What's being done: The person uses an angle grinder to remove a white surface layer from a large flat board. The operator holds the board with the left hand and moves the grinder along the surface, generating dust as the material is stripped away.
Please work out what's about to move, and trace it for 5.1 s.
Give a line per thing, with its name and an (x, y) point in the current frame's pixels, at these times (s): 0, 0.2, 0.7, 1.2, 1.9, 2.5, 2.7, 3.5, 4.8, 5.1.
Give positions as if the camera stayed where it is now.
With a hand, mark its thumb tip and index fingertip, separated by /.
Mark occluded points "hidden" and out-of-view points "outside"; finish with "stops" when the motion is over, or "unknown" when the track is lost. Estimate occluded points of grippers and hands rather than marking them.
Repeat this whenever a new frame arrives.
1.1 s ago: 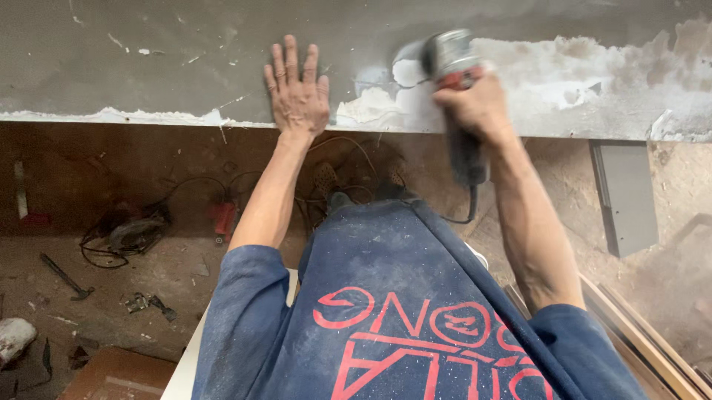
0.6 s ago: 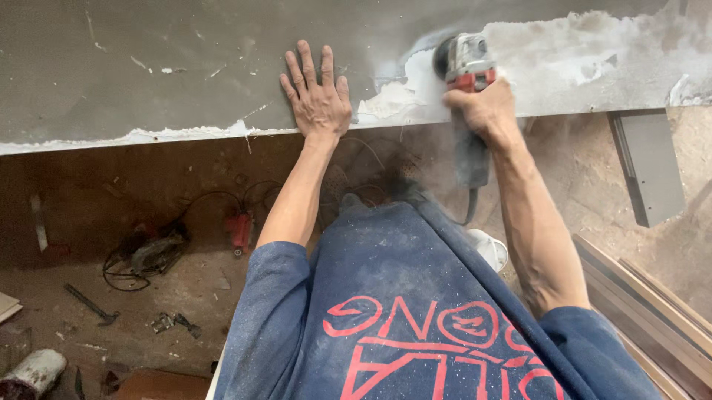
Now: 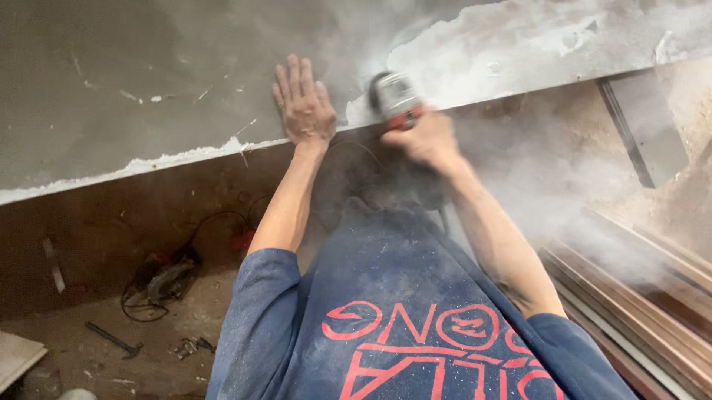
corded angle grinder: (409, 131) (393, 131) (537, 75) (518, 116) (498, 46) (470, 22) (552, 11) (534, 15) (628, 21) (638, 8)
left hand: (320, 76)/(302, 46) (305, 83)/(287, 56) (329, 85)/(301, 54) (334, 93)/(298, 53) (357, 82)/(318, 40) (353, 84)/(314, 43) (350, 82)/(306, 41) (370, 51)/(322, 13) (411, 54)/(375, 7) (407, 54)/(370, 9)
right hand: (387, 138)/(412, 122) (373, 137)/(406, 110) (513, 43)/(526, 30) (502, 102)/(522, 96) (470, 32)/(491, 20) (441, 12)/outside outside (515, 1)/outside outside outside

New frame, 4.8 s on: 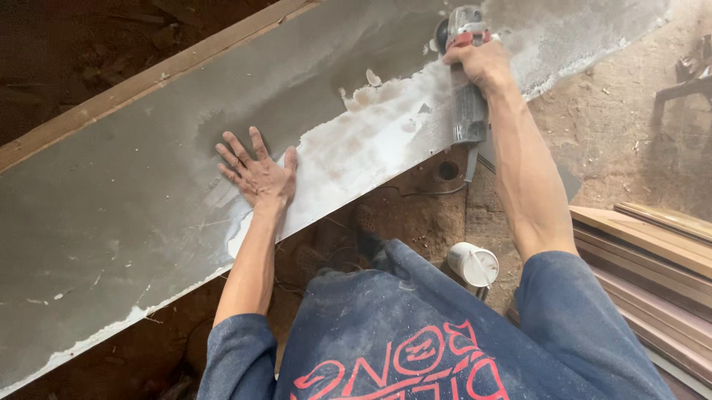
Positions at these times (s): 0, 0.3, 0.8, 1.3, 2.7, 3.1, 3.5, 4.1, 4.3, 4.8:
corded angle grinder: (467, 71) (475, 56) (468, 63) (478, 44) (373, 51) (447, 17) outside (417, 24) (472, 0) (502, 19)
left hand: (294, 152)/(248, 126) (291, 152)/(245, 128) (288, 157)/(243, 134) (299, 140)/(256, 115) (295, 132)/(252, 106) (315, 107)/(277, 78) (315, 107)/(278, 79) (309, 109)/(273, 80) (305, 114)/(271, 88) (304, 118)/(272, 92)
right hand: (447, 57)/(459, 53) (457, 45)/(473, 37) (446, 49)/(461, 42) (457, 27)/(470, 15) (346, 50)/(373, 15) (416, 3)/outside outside (394, 18)/outside outside (483, 5)/outside

